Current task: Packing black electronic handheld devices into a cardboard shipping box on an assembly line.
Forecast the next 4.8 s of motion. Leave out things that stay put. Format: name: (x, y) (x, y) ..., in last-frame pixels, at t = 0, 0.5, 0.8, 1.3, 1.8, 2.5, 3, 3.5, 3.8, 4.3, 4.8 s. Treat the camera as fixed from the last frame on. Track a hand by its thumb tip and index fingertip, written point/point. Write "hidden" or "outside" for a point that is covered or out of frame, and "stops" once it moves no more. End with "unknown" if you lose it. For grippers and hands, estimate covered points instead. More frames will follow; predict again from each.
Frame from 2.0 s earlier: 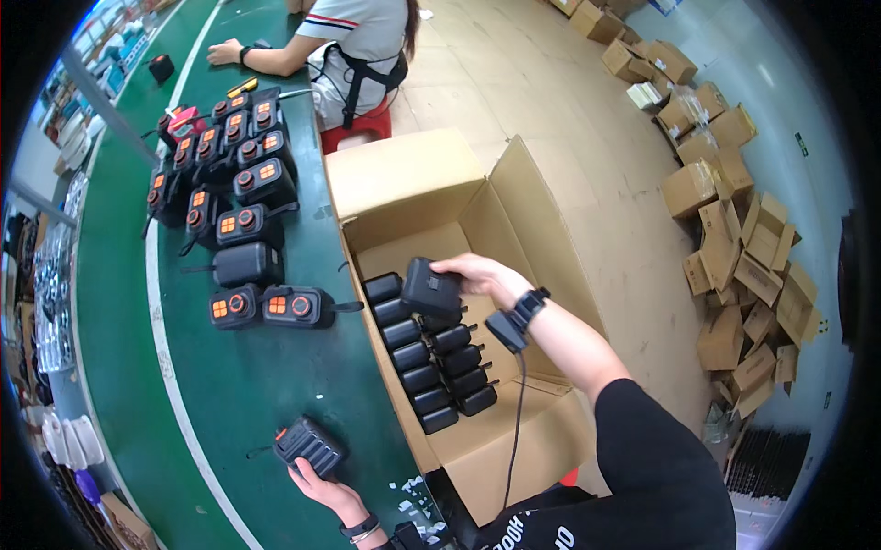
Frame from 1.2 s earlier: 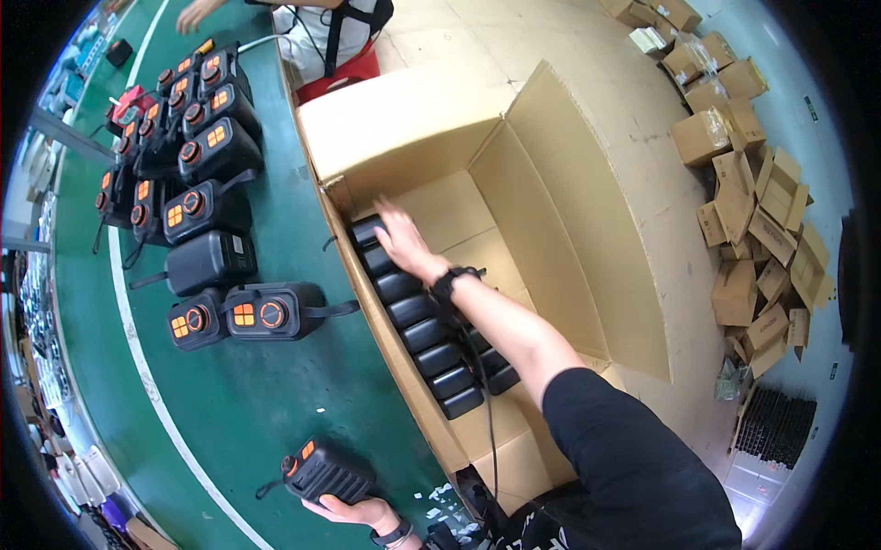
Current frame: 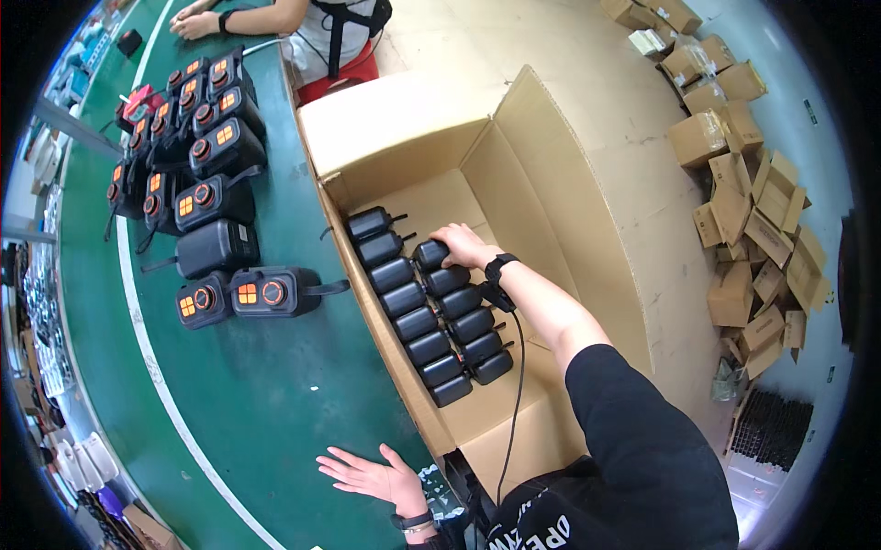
black handheld speaker with orange buttons: (274, 291) (274, 291) (286, 286) (513, 313) (523, 341) stops
black handheld speaker with orange buttons: (204, 301) (204, 301) (204, 301) (204, 301) (204, 301) (204, 301) (450, 316) (513, 327) stops
right hand: (448, 264)/(431, 241) (337, 224)/(352, 182) (270, 294)/(260, 261) (541, 309)/(525, 291) (540, 347)/(527, 329) (204, 326)/(178, 286) (477, 322)/(471, 280) (529, 319)/(517, 307) (525, 335)/(516, 308) (477, 278)/(474, 251) (208, 259)/(192, 230)

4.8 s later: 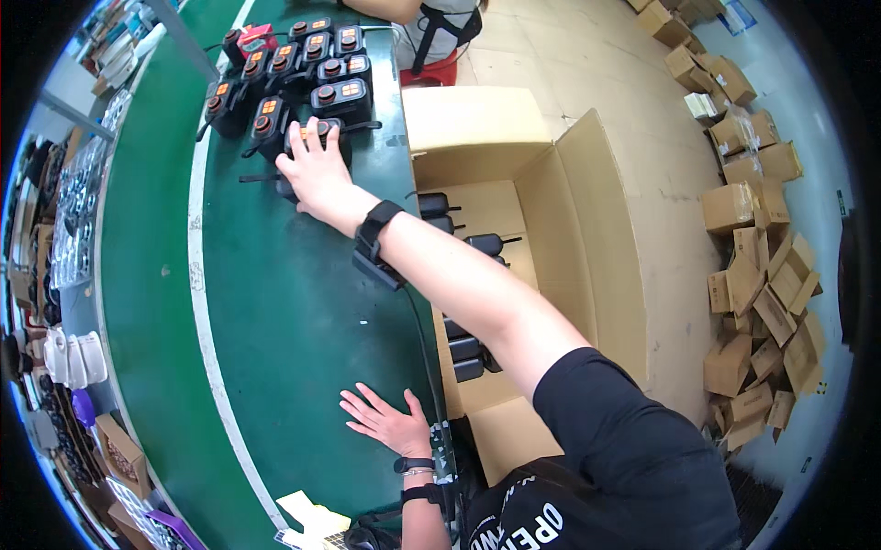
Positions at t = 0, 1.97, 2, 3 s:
black handheld speaker with orange buttons: (303, 183) (523, 306) (523, 307) (540, 304)
black handheld speaker with orange buttons: (328, 136) (328, 136) (328, 136) (522, 227)
left hand: (403, 391)/(356, 385) (379, 411)/(341, 405) (379, 411)/(342, 405) (385, 409)/(350, 402)
right hand: (294, 187)/(288, 158) (536, 311)/(526, 291) (535, 311)/(525, 290) (538, 241)/(526, 207)

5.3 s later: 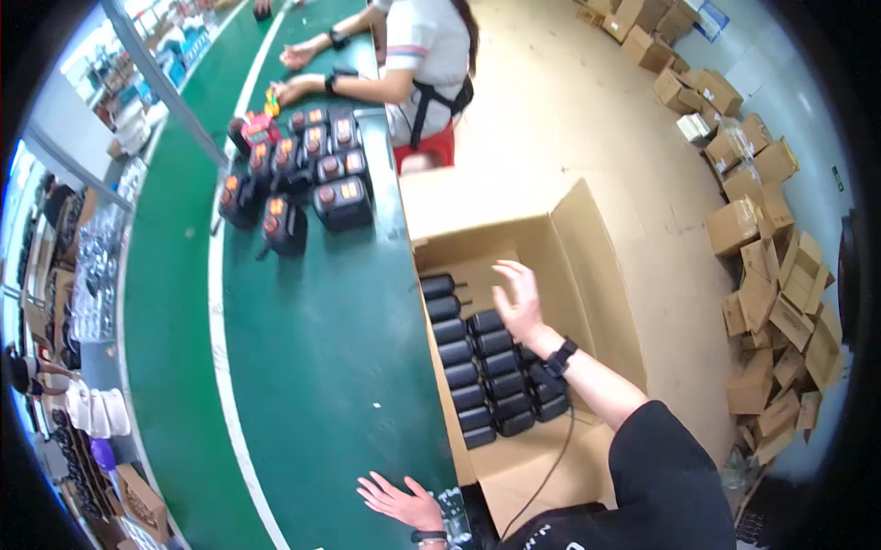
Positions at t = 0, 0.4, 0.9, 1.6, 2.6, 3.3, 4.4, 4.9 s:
black handheld speaker with orange buttons: (343, 202) (353, 202) (452, 237) (528, 330) stops
black handheld speaker with orange buttons: (284, 224) (284, 224) (284, 224) (284, 224) (286, 216) (490, 283) hidden (483, 300)
black handheld speaker with orange buttons: (340, 166) (340, 166) (340, 166) (340, 166) (340, 166) (340, 166) (340, 166) (387, 211)
right hand: (498, 291)/(498, 267) (324, 227)/(312, 195) (460, 255)/(468, 222) (540, 324)/(534, 313) (277, 242)/(270, 223) (495, 300)/(497, 270) (345, 206)/(345, 151) (406, 208)/(395, 180)

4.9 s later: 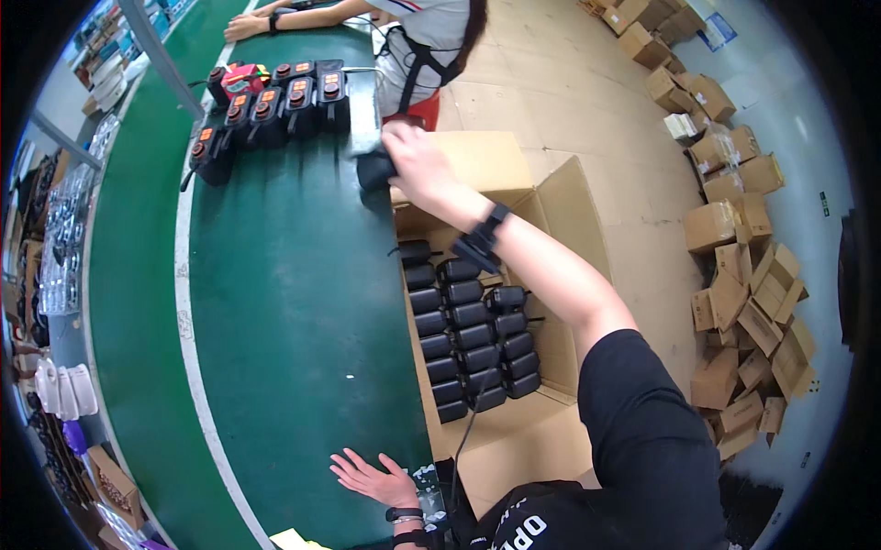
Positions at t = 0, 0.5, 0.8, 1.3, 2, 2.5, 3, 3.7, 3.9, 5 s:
black handheld speaker with orange buttons: (376, 169) (504, 276) (501, 287) hidden hidden (503, 283) stops
black handheld speaker with orange buttons: (333, 99) (333, 99) (333, 99) (333, 99) (342, 121) (497, 211) (502, 261) stops
right hand: (395, 168)/(387, 138) (524, 270)/(513, 254) (520, 288)/(509, 271) (431, 204)/(432, 168) (340, 124)/(337, 113) (508, 219)/(508, 186) (512, 272)/(509, 245) (502, 307)/(527, 286) (483, 309)/(512, 288) (297, 191)/(293, 141)

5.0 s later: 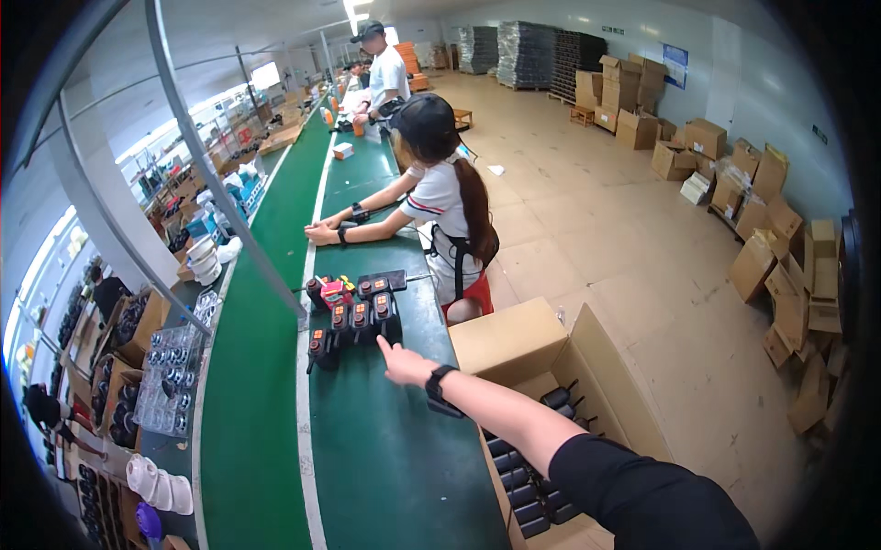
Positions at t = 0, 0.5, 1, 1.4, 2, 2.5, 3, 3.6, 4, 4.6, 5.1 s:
black handheld speaker with orange buttons: (324, 348) (324, 348) (324, 348) (324, 348) (324, 348) (324, 348) (324, 348) (324, 348) (325, 343) (361, 405) (375, 420)
right hand: (392, 373)/(383, 338) (464, 467)/(447, 456) (610, 531)/(619, 506) (645, 508)/(664, 490) (610, 496)/(628, 485) (452, 467)/(468, 439) (453, 473)/(463, 445) (455, 480)/(465, 452) (452, 480)/(467, 451) unknown

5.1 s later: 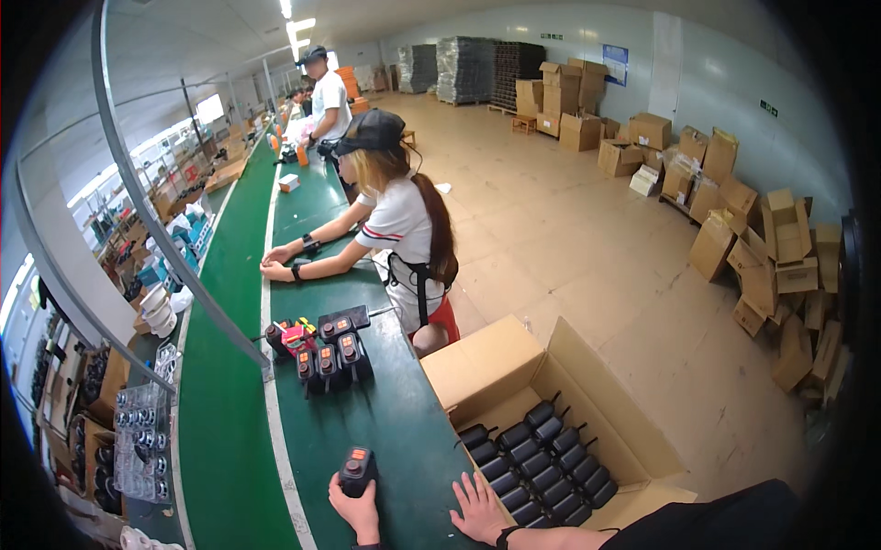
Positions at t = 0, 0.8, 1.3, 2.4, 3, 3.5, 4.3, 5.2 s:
black handheld speaker with orange buttons: (358, 470) (406, 502) (406, 502) (533, 407) (484, 418) (467, 417) (489, 413) (503, 412)
left hand: (371, 484)/(340, 474) outside outside outside outside outside outside outside
right hand: (452, 513)/(456, 485) (449, 510)/(454, 481) (460, 487)/(471, 458) (545, 418)/(538, 396) (491, 415)/(486, 403) (474, 420)/(468, 408) (498, 413)/(492, 402) (467, 389)/(457, 371)

